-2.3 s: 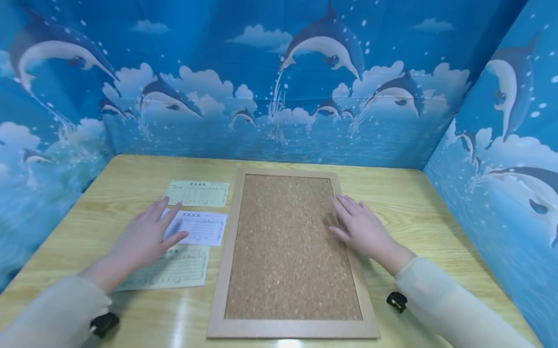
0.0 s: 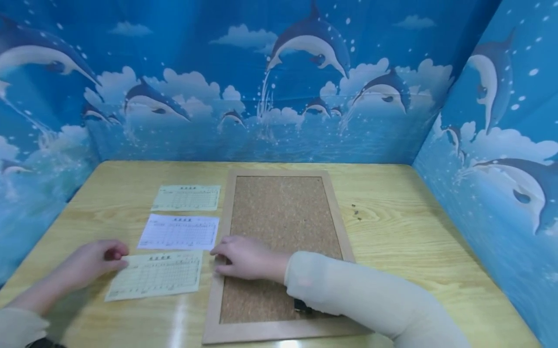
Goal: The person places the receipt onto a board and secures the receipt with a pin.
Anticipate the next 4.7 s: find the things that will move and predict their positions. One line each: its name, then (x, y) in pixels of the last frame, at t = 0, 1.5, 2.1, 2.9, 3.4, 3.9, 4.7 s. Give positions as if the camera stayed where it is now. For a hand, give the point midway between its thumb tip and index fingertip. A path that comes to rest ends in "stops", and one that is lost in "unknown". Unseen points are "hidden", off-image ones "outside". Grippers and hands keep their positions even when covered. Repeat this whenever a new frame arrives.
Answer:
pale green paper receipt: (157, 275) (164, 254) (163, 264) (177, 257) (201, 257) (230, 251) (248, 247)
left hand: (126, 260) (119, 251) (117, 254) (135, 255) (159, 254) (191, 247) (209, 242)
right hand: (212, 262) (204, 258) (207, 262) (218, 258) (241, 253) (268, 247) (284, 243)

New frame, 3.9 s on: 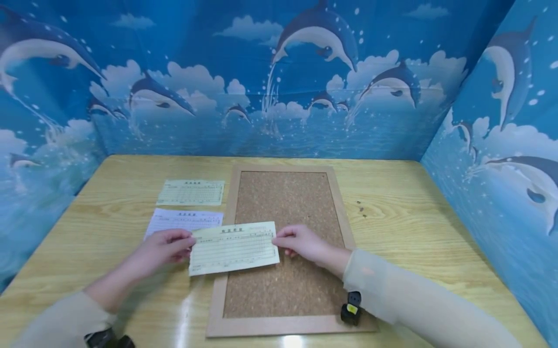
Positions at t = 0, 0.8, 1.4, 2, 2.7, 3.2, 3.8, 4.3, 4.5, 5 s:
pale green paper receipt: (234, 247) (252, 244) (260, 240) (268, 234) (274, 227) (276, 223) (278, 217) (280, 213) (280, 213) (282, 209)
left hand: (195, 243) (213, 238) (221, 234) (229, 227) (237, 220) (240, 216) (242, 210) (245, 206) (245, 205) (247, 201)
right hand: (272, 244) (288, 240) (296, 237) (304, 233) (311, 227) (313, 223) (313, 218) (314, 214) (315, 213) (316, 210)

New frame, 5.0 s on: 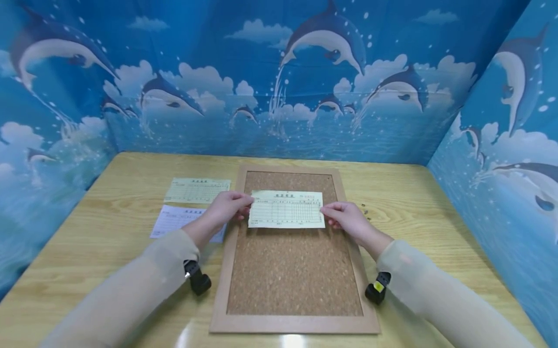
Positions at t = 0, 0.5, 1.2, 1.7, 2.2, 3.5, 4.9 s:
pale green paper receipt: (287, 210) (288, 206) (290, 198) (291, 196) (290, 193) stops
left hand: (252, 200) (254, 197) (257, 190) (258, 187) (260, 190) (260, 191) (261, 187)
right hand: (320, 211) (320, 207) (321, 199) (322, 197) (321, 196) (321, 192) (318, 188)

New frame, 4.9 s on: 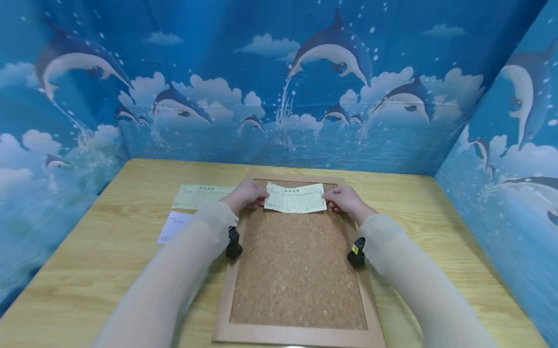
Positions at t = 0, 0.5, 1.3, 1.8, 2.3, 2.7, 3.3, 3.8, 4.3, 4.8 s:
left hand: (267, 194) (269, 195) (270, 194) (271, 193) (267, 192) (287, 207) unknown
right hand: (323, 197) (324, 197) (323, 196) (324, 197) (326, 195) (313, 202) (312, 207) stops

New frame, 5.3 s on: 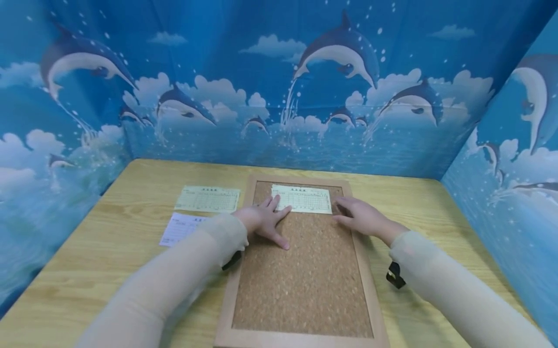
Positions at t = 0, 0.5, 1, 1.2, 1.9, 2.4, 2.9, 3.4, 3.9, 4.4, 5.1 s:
right hand: (332, 210) (355, 208) (371, 211) (376, 212) (379, 227) (376, 217) (372, 219) (369, 219) (378, 223) (376, 226) (377, 228)

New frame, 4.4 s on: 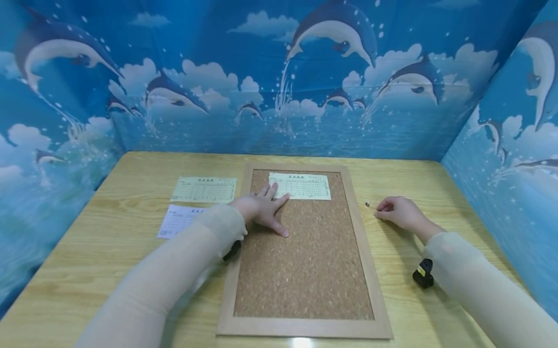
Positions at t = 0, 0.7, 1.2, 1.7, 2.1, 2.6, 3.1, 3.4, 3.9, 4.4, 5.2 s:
right hand: (376, 213) (376, 214) (378, 212) (380, 211) (382, 207) (376, 209) (384, 208) (380, 208) (369, 207) (369, 202) (378, 200)

